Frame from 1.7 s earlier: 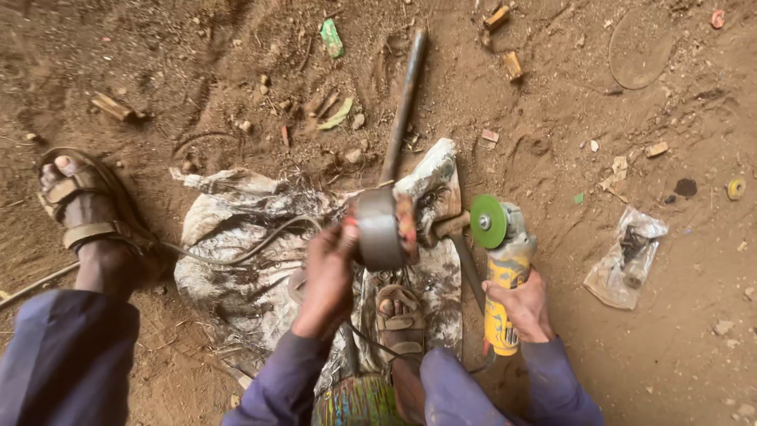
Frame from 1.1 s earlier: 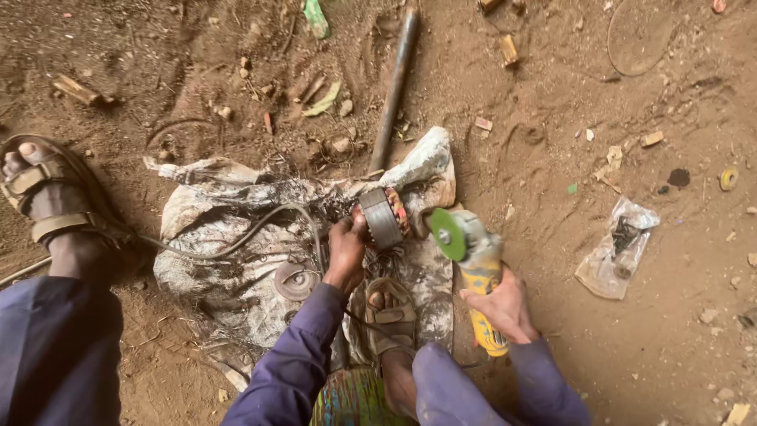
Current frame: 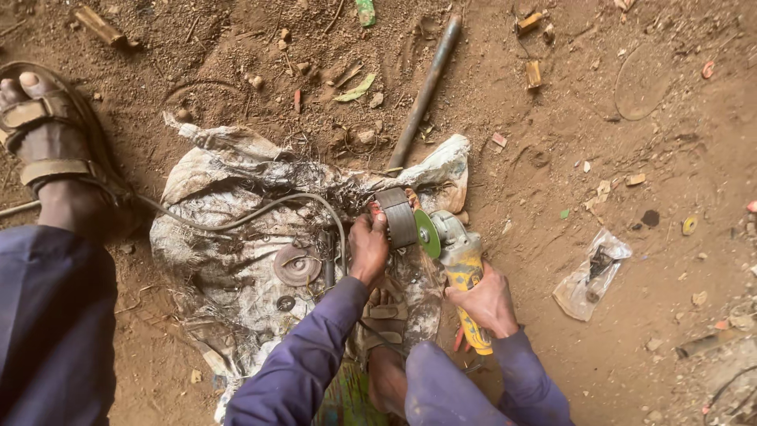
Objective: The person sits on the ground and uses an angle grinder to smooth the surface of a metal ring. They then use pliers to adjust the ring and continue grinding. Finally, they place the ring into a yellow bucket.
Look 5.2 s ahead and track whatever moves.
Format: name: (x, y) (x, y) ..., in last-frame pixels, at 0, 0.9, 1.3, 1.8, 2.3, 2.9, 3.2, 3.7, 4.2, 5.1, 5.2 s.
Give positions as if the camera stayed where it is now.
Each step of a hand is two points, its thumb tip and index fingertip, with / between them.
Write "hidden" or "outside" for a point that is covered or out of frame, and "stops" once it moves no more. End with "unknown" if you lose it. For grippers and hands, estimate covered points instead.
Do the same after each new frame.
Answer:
yellow angle grinder with green disc: (461, 272) (459, 271) (457, 273) (479, 273) (472, 279) (467, 272) (468, 268) (470, 263) (466, 259) (472, 272) (477, 272)
copper winding ring: (413, 201) (415, 200) (415, 200) (415, 215) (413, 208) (415, 205) (416, 201) (418, 199) (419, 201) (424, 213) (423, 213)
left hand: (379, 216)/(371, 217) (382, 207)/(378, 213) (380, 208)/(375, 213) (387, 237)/(383, 224) (377, 217)/(373, 214) (385, 216)/(381, 216) (388, 218)/(387, 219) (391, 215)/(391, 226) (394, 215)/(394, 225) (392, 218)/(393, 223) (395, 231)/(383, 215)
right hand: (452, 289)/(463, 273) (447, 288)/(462, 270) (445, 289)/(459, 271) (463, 290)/(476, 272) (464, 296)/(476, 278) (457, 288)/(473, 268) (459, 285)/(471, 263) (458, 282)/(474, 261) (455, 277)/(471, 257) (458, 290)/(469, 274) (462, 290)/(473, 272)

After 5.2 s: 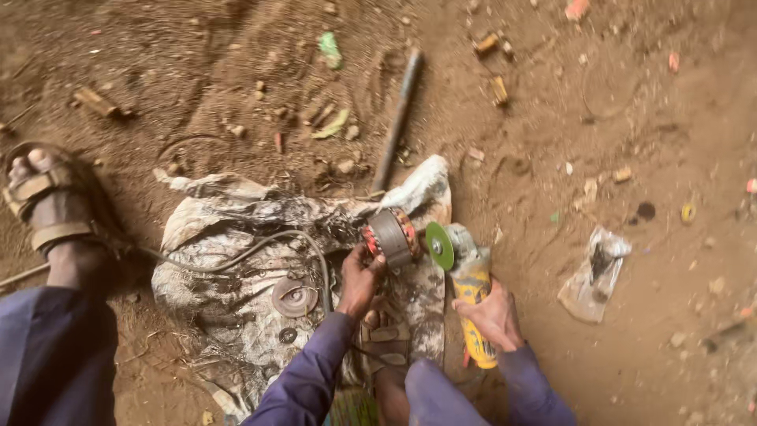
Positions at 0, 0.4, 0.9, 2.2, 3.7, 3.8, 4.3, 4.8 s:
yellow angle grinder with green disc: (470, 284) (468, 289) (457, 288) (462, 285) (336, 266) (329, 263) (314, 239) (302, 236)
copper winding ring: (407, 232) (398, 228) (400, 226) hidden (413, 251) stops
left hand: (383, 252)/(372, 239) (362, 235)/(364, 233) (371, 233)/(376, 235) (373, 226)/(379, 238) (323, 356)/(314, 311) (328, 344)/(312, 301) (311, 292)/(280, 262) (289, 288)/(259, 264)
right hand: (457, 303)/(467, 284) (458, 309)/(470, 287) (451, 306)/(462, 286) (451, 303)/(466, 281) (314, 286)/(310, 272) (301, 282)/(297, 270) (274, 252)/(274, 249) (341, 322)/(345, 321)

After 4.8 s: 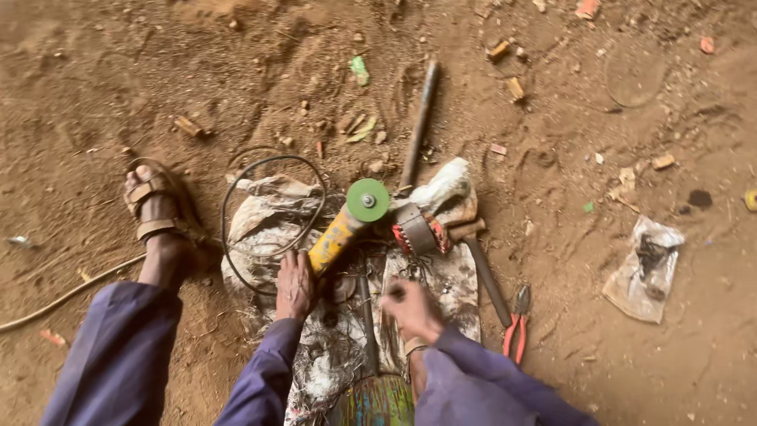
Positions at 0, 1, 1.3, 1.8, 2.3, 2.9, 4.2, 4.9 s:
copper winding ring: (439, 235) (497, 251) (488, 276) (514, 319) (498, 398) (459, 370) (473, 376) (475, 374)
left hand: (330, 272)/(305, 251) (360, 268)/(340, 242) (438, 274)/(443, 256) (472, 337)/(482, 317) outside/(447, 412) (391, 380)/(409, 379) (416, 359)/(429, 342) (417, 358)/(428, 349)
right hand: (375, 297)/(378, 297) (535, 242)/(519, 251) (533, 276)/(510, 284) (570, 358)/(530, 320) outside/(506, 405) (503, 422)/(475, 373) (496, 341)/(463, 350) (539, 325)/(488, 356)

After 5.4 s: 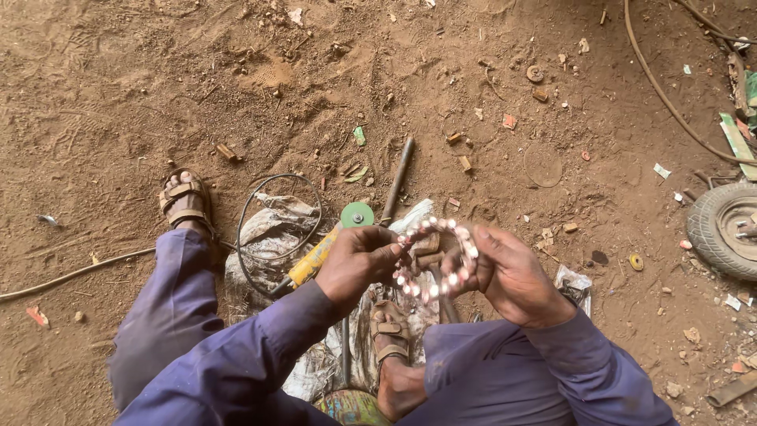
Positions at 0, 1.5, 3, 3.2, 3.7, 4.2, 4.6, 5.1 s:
copper winding ring: (435, 258) (353, 219) (397, 215) (411, 216) (395, 212) stops
left hand: (398, 248)/(403, 249) (360, 247)/(361, 230) (400, 257)/(402, 235) (421, 256)/(415, 237) (416, 255)/(411, 246) (414, 255)/(411, 244) (413, 253)/(411, 246) (414, 257)/(411, 254)
right hand: (481, 225)/(443, 226) (403, 269)/(405, 263) (533, 215)/(526, 212) (472, 245)/(471, 237) (432, 244)/(434, 239) (440, 241)/(440, 240) stops

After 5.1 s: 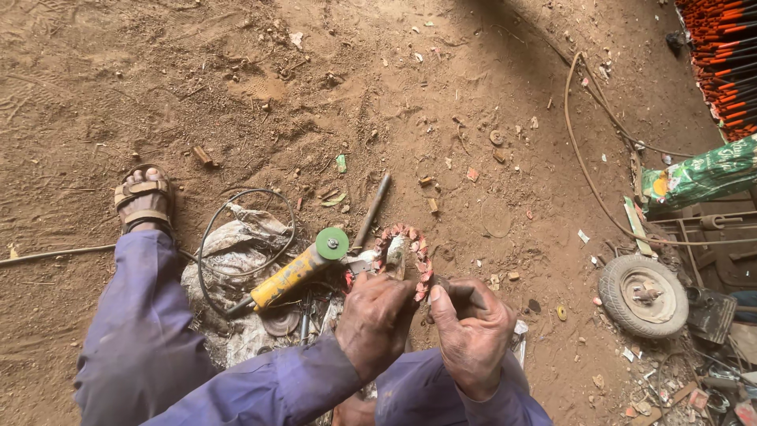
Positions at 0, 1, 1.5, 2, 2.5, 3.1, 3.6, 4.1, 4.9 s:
left hand: (414, 299)/(413, 295) (422, 320)/(430, 285) (415, 312)/(420, 293) (411, 312)/(415, 297) (407, 312)/(414, 292) (411, 312)/(416, 296) (410, 308)/(417, 297) (402, 308)/(412, 297) (404, 315)/(407, 300)
right hand: (436, 291)/(436, 289) (451, 283)/(448, 286) (450, 286)/(446, 290) (444, 286)/(441, 293) (442, 287)/(439, 296) (441, 285)/(436, 290) (438, 283)/(434, 291) (442, 277)/(438, 287) (447, 286)/(437, 281)

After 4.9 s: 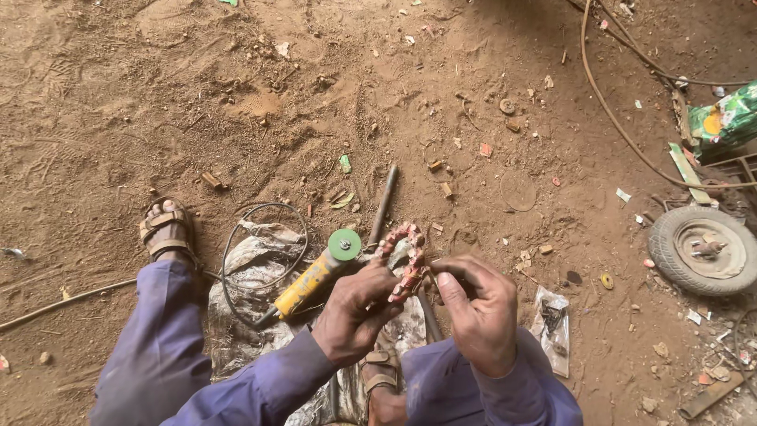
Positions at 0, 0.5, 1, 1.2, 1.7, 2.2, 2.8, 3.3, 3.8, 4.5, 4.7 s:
copper winding ring: (401, 259) (391, 255) (392, 257) (395, 262) (399, 281) (392, 288) (399, 293) (399, 293) (386, 292) (398, 299) (386, 293)
left hand: (403, 310)/(403, 293) (387, 298)/(399, 284) (387, 301)/(401, 285) (392, 302)/(402, 281) (390, 306)/(398, 297) (386, 282)/(392, 294) (390, 288)/(390, 297) (387, 285)/(397, 283) (378, 277)/(385, 297) (387, 292)/(388, 306) (377, 275)/(384, 298)
right hand: (442, 275)/(433, 270) (426, 277)/(420, 295) (410, 291)/(413, 292) (410, 290)/(412, 292) (420, 290)/(426, 288) (444, 294)/(447, 278) (419, 301)/(422, 290) (413, 299)/(418, 291) (424, 302)/(426, 298) (411, 304)/(416, 298) (418, 313)/(421, 308)

